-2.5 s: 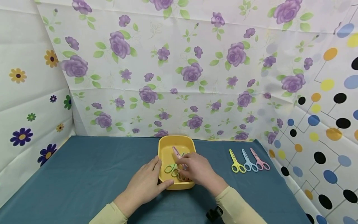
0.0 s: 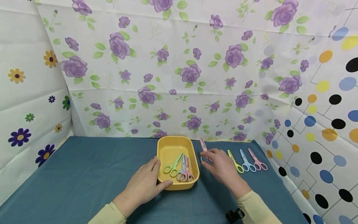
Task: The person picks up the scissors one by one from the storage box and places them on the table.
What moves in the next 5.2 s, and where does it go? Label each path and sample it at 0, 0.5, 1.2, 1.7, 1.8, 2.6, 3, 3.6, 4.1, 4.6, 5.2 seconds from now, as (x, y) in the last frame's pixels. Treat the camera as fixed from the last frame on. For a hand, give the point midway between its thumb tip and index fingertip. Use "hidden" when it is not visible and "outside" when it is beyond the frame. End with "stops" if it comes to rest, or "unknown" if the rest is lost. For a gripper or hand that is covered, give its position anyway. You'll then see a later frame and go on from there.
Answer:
pink scissors: (205, 151) (210, 154) (210, 161) (210, 162) (210, 163) (211, 163) (211, 163) (217, 161) (220, 161) stops
right hand: (198, 158) (204, 161) (204, 167) (204, 170) (204, 170) (203, 174) (204, 173) (210, 171) (213, 171) stops

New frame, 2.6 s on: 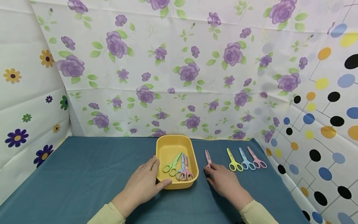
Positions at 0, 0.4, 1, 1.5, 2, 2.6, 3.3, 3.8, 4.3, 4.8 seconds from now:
pink scissors: (210, 162) (209, 162) (216, 160) (219, 160) stops
right hand: (202, 173) (203, 172) (209, 170) (212, 169) (213, 169) (213, 170) (212, 167) (206, 162) (198, 160) (189, 160)

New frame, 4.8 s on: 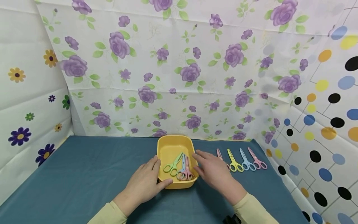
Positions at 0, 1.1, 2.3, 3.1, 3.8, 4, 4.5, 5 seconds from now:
right hand: (190, 160) (172, 166) (167, 167) (165, 169) (165, 171) (165, 171) (166, 169) (168, 169)

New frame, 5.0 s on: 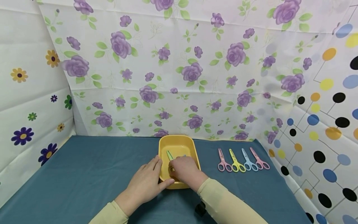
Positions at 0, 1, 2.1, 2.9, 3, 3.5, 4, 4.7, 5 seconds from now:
green scissors: (172, 161) (172, 161) (175, 159) (179, 159) (179, 159) (180, 157) (184, 153) (196, 151) (202, 149)
right hand: (169, 169) (168, 169) (171, 166) (175, 166) (175, 166) (175, 165) (179, 162) (190, 159) (196, 156)

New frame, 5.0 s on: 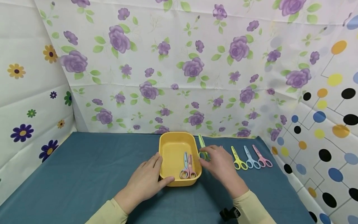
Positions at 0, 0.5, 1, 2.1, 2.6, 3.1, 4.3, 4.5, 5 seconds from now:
green scissors: (203, 147) (211, 147) (211, 156) (209, 160) (208, 160) (209, 161) (213, 158) stops
right hand: (197, 154) (203, 154) (203, 160) (201, 167) (201, 168) (200, 177) (203, 170) unknown

